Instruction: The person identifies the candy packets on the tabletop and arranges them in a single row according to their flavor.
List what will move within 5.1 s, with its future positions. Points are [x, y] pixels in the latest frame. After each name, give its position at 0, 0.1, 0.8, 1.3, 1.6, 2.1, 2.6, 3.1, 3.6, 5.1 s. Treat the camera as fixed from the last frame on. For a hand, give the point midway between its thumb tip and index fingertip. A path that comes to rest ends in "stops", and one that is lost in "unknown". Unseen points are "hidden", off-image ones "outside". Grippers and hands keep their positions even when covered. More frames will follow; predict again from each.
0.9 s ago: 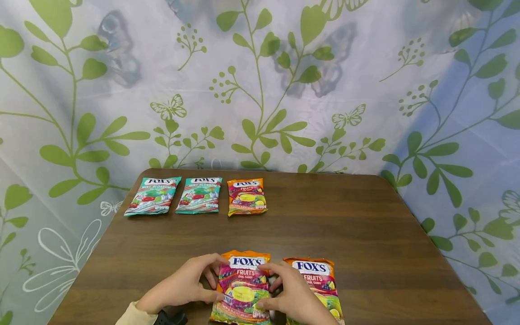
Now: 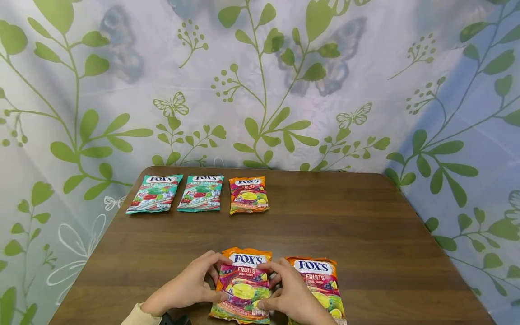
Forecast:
orange Fox's Fruits candy packet: [243, 285] [243, 285] [253, 263] [263, 241] [269, 231] [279, 216] [284, 207] [290, 198] [294, 195] [295, 195]
left hand: [233, 280] [234, 280] [244, 258] [253, 238] [260, 229] [272, 212] [278, 203] [285, 195] [288, 192] [288, 197]
right hand: [260, 287] [260, 287] [269, 264] [279, 242] [286, 234] [296, 217] [301, 208] [305, 199] [308, 195] [309, 196]

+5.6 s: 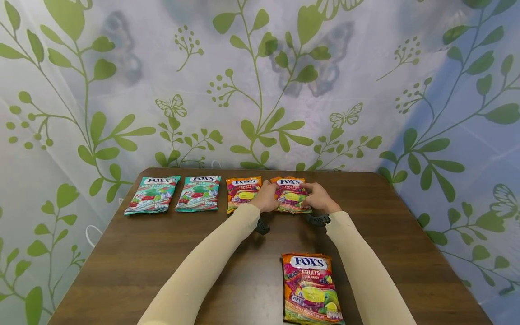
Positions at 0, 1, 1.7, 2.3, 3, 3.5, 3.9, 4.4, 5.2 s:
left hand: [284, 196] [286, 193] [296, 210] [292, 236] [286, 257] [291, 271] [297, 277] [299, 283] [301, 282]
right hand: [304, 195] [305, 194] [310, 215] [319, 240] [334, 267] [335, 283] [331, 284] stops

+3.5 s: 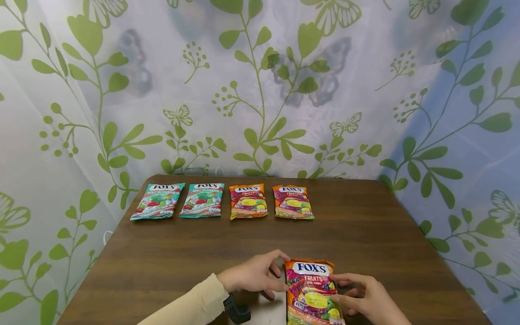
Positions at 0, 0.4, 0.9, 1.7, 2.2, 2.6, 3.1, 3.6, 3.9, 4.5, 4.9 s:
orange Fox's Fruits candy packet: [314, 293] [314, 293] [314, 292] [314, 291] [319, 284] [323, 269] [324, 250] [329, 232] [330, 224] [332, 212] [335, 206]
left hand: [293, 275] [299, 281] [301, 287] [302, 285] [307, 277] [312, 261] [313, 243] [319, 225] [321, 218] [324, 209] [328, 205]
right hand: [336, 288] [333, 288] [331, 290] [331, 288] [334, 280] [338, 267] [340, 251] [345, 232] [344, 225] [346, 213] [349, 208]

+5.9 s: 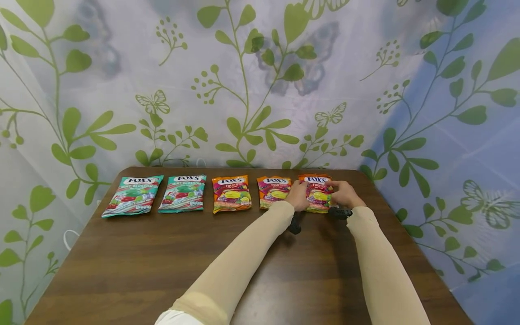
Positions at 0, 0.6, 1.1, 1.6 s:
left hand: [314, 194] [313, 195] [313, 194] [290, 186]
right hand: [334, 193] [333, 194] [334, 195] [335, 179]

